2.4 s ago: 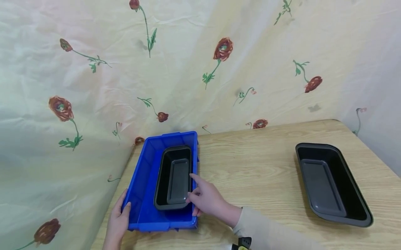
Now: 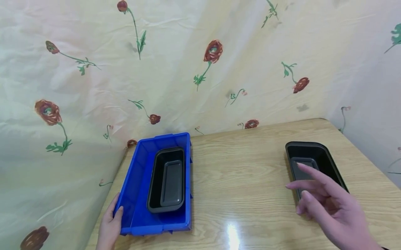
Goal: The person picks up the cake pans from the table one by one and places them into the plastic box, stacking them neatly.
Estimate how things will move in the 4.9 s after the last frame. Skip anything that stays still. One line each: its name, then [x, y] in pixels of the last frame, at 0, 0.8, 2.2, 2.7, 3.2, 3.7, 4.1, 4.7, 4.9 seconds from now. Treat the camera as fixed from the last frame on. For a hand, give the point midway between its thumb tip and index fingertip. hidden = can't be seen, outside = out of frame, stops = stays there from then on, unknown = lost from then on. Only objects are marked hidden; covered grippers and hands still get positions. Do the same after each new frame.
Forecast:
dark rectangular cake pan: [318, 179] [318, 179] [318, 179] [318, 180] [318, 180] [317, 180] [316, 179] [313, 175] [310, 173]
right hand: [309, 180] [348, 170] [360, 192] [356, 193] [354, 193] [352, 193] [352, 191] [351, 187] [349, 185]

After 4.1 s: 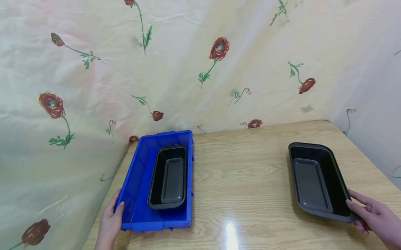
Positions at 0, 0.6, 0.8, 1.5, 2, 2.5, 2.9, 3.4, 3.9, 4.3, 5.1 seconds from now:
dark rectangular cake pan: [320, 182] [317, 177] [315, 176] [303, 173] [290, 171] [279, 169] [272, 169] [263, 169] [257, 168] [251, 168] [240, 165]
right hand: [356, 195] [355, 191] [353, 189] [336, 185] [325, 183] [312, 179] [305, 179] [293, 175] [288, 174] [283, 174] [269, 170]

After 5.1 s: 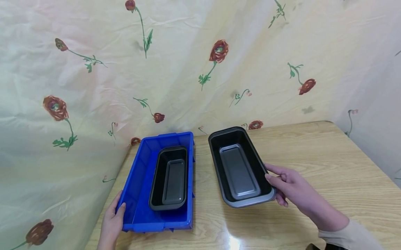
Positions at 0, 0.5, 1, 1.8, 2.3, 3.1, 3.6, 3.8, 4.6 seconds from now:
dark rectangular cake pan: [240, 166] [234, 166] [229, 166] [222, 166] [217, 166] [203, 167] [190, 168] [185, 169] [170, 174]
right hand: [269, 171] [262, 170] [257, 169] [249, 168] [241, 168] [226, 168] [213, 168] [207, 168] [192, 173]

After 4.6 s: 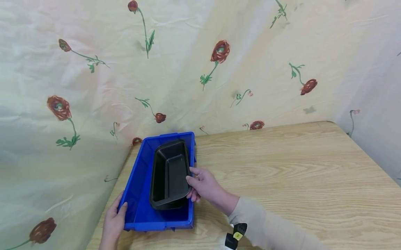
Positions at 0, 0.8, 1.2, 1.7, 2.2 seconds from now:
right hand: [194, 172] [190, 176] [191, 180] [198, 189] [225, 191]

